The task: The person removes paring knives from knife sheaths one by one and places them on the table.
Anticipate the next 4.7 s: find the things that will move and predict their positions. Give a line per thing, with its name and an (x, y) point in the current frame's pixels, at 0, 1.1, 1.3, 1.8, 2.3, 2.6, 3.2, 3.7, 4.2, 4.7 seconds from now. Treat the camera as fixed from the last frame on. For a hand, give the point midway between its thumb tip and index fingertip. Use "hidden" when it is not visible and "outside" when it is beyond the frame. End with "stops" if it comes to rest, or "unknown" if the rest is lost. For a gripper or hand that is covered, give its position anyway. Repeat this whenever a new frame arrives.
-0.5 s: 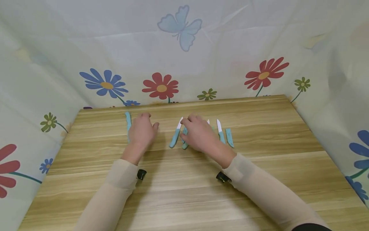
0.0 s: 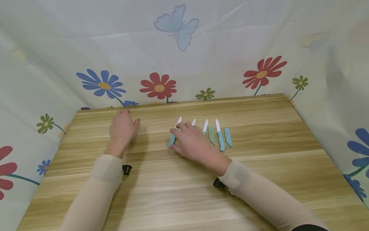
blue-handled paring knife with white blade: hidden (128, 123) (128, 124) (134, 126) (138, 128) (138, 127) (142, 124) (151, 121) (159, 116) (170, 116)
blue knife sheath: hidden (128, 134) (131, 135) (142, 138) (145, 137) (145, 137) (150, 133) (161, 128) (172, 122) (184, 118)
left hand: (132, 116) (123, 116) (123, 118) (126, 122) (130, 123) (130, 122) (133, 117) (140, 110) (144, 109) (153, 112)
right hand: (167, 138) (148, 145) (148, 145) (150, 143) (148, 145) (148, 145) (155, 139) (165, 133) (175, 125) (187, 119)

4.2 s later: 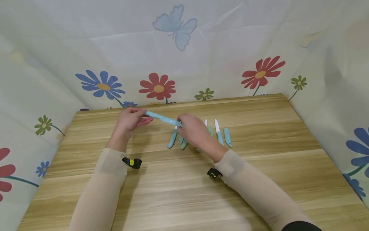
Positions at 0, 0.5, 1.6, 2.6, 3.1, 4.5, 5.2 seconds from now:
blue-handled paring knife with white blade: (158, 117) (169, 116) (183, 121) (181, 121) (182, 123) (185, 126) (186, 127)
blue knife sheath: (171, 122) (184, 118) (198, 119) (196, 120) (196, 121) (190, 126) (191, 127)
left hand: (143, 110) (152, 113) (165, 122) (168, 118) (176, 124) (177, 126) (179, 127)
right hand: (175, 125) (187, 119) (199, 120) (198, 121) (197, 122) (188, 126) (190, 127)

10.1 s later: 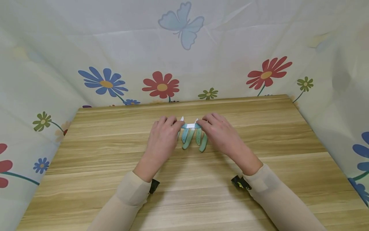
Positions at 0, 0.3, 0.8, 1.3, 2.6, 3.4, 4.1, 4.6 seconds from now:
blue-handled paring knife with white blade: (186, 126) (186, 126) (185, 126) (184, 126) (182, 125) (180, 125) (178, 118) (172, 117)
left hand: (178, 126) (178, 126) (177, 126) (177, 125) (174, 125) (171, 125) (170, 122) (166, 119)

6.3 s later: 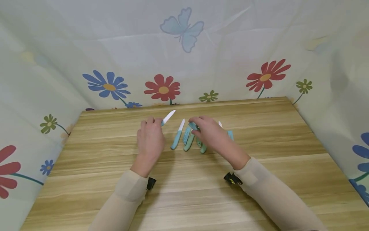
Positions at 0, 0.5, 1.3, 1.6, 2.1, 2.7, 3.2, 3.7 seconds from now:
blue-handled paring knife with white blade: (163, 123) (162, 145) (156, 151) (159, 148) (153, 137) (156, 131) (158, 131) (160, 130)
blue knife sheath: (193, 126) (179, 124) (180, 124) (179, 125) (175, 124) (171, 128) (169, 136) (168, 138)
left hand: (157, 125) (154, 129) (154, 139) (149, 141) (142, 137) (148, 136) (152, 135) (154, 135)
right hand: (186, 127) (173, 125) (174, 125) (173, 126) (170, 126) (167, 125) (166, 127) (166, 131)

